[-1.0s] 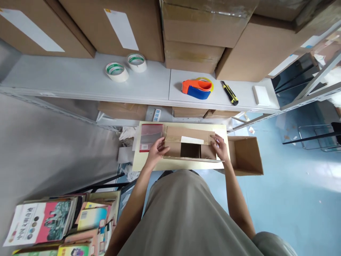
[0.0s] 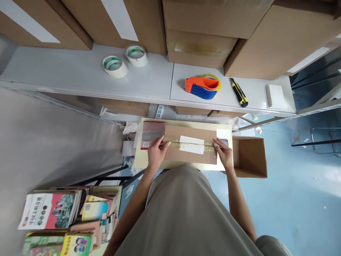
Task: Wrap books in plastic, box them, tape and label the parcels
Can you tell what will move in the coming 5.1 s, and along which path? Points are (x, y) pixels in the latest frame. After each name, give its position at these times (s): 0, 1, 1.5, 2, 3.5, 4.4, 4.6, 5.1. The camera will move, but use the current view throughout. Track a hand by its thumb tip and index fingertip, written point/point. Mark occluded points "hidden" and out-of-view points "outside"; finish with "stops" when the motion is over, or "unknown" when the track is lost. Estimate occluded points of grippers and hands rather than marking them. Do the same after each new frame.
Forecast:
brown cardboard box with white labels: (191, 144) (192, 143) (193, 143) (195, 144) (170, 142) stops
orange and blue tape dispenser: (202, 87) (202, 87) (202, 87) (202, 87) (175, 141) (154, 146) (153, 148) (161, 158)
left hand: (170, 141)/(166, 135) (168, 140)/(168, 135) (169, 141)/(169, 137) (170, 139)/(161, 133) (169, 156)/(169, 153) (135, 152)/(136, 143) (133, 151)/(137, 142) (138, 148)/(152, 152)
right hand: (214, 144)/(213, 139) (215, 144)/(214, 140) (216, 142)/(214, 139) (221, 139)/(217, 136) (170, 152)/(178, 142) (163, 158)/(170, 146) (163, 158)/(169, 144) (157, 164)/(172, 160)

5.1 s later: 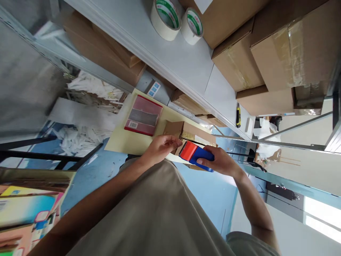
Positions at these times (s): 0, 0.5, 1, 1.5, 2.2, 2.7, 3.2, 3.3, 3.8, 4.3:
orange and blue tape dispenser: (196, 155) (208, 147) (208, 148) (213, 157) (206, 144) (206, 143) (202, 146) (203, 146) (208, 148) (207, 149)
left hand: (187, 143)/(182, 146) (175, 134)/(172, 137) (172, 133)/(169, 136) (172, 137)/(169, 138) (177, 133)/(175, 137) (175, 137)/(170, 125) (183, 143)/(190, 137) (183, 144)/(189, 138) (184, 149)/(193, 136) (183, 146)/(189, 138)
right hand: (195, 160)/(201, 158) (204, 150)/(215, 153) (202, 151)/(214, 153) (209, 161)/(221, 161) (199, 146)/(214, 150) (199, 143)/(214, 148) (195, 147)/(210, 151) (195, 148)/(211, 152) (202, 149)/(216, 153) (200, 149)/(213, 154)

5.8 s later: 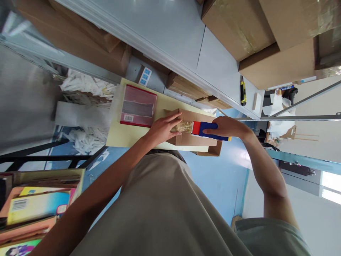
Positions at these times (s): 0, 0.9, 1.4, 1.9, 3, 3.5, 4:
brown cardboard box with white labels: (189, 129) (192, 130) (190, 131) (187, 130) (200, 133) stops
orange and blue tape dispenser: (209, 130) (207, 131) (240, 138) (226, 137) (241, 91) (227, 76) (227, 77)
left hand: (181, 132)/(183, 121) (177, 123)/(173, 124) (178, 124)/(173, 126) (178, 124)/(173, 125) (242, 113)/(249, 102) (211, 115)/(213, 102) (187, 130)/(179, 124)
right hand: (203, 132)/(216, 134) (203, 134)/(209, 133) (239, 140)/(242, 142) (225, 138)/(229, 140) (242, 104)/(242, 95) (227, 88)/(233, 73) (215, 136)/(214, 132)

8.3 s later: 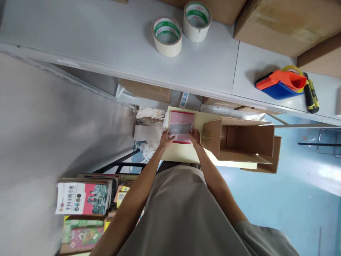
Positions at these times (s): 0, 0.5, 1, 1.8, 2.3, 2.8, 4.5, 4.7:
red book wrapped in plastic: (181, 127) (177, 124) (232, 130) (273, 145) (236, 142) (231, 143) hidden hidden
left hand: (176, 135)/(172, 129) (171, 125)/(172, 128) unknown
right hand: (187, 129)/(188, 130) (182, 130)/(182, 127) (247, 154)/(240, 143) (286, 146)/(295, 129) unknown

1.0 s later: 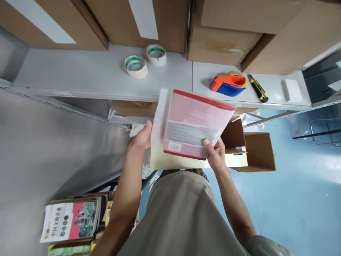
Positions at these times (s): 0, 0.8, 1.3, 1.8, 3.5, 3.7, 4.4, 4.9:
brown cardboard box with white labels: (233, 137) (233, 137) (233, 137) (233, 137) (214, 135) (212, 136) (206, 139) (205, 138)
red book wrapped in plastic: (194, 124) (234, 132) (215, 139) (212, 142) hidden hidden hidden hidden
right hand: (205, 140)/(203, 134) (243, 130)/(242, 114) unknown

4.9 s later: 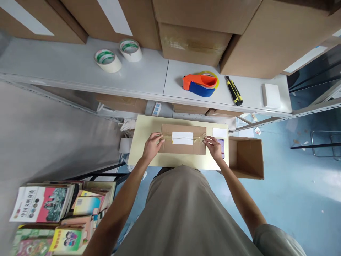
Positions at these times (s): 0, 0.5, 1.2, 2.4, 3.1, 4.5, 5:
orange and blue tape dispenser: (200, 84) (200, 85) (189, 116) (164, 147) (172, 142) (159, 142) (190, 139)
left hand: (163, 139)/(164, 137) (185, 100)/(188, 95) (181, 132)/(180, 128) (135, 140)/(145, 142) (143, 135)/(149, 139) (165, 142)/(167, 135) (167, 143)/(168, 135)
right hand: (205, 140)/(203, 139) (203, 99)/(206, 87) (183, 125)/(190, 119) (155, 157)/(165, 149) (158, 145)/(175, 144) (144, 144)/(162, 142) (178, 143)/(192, 141)

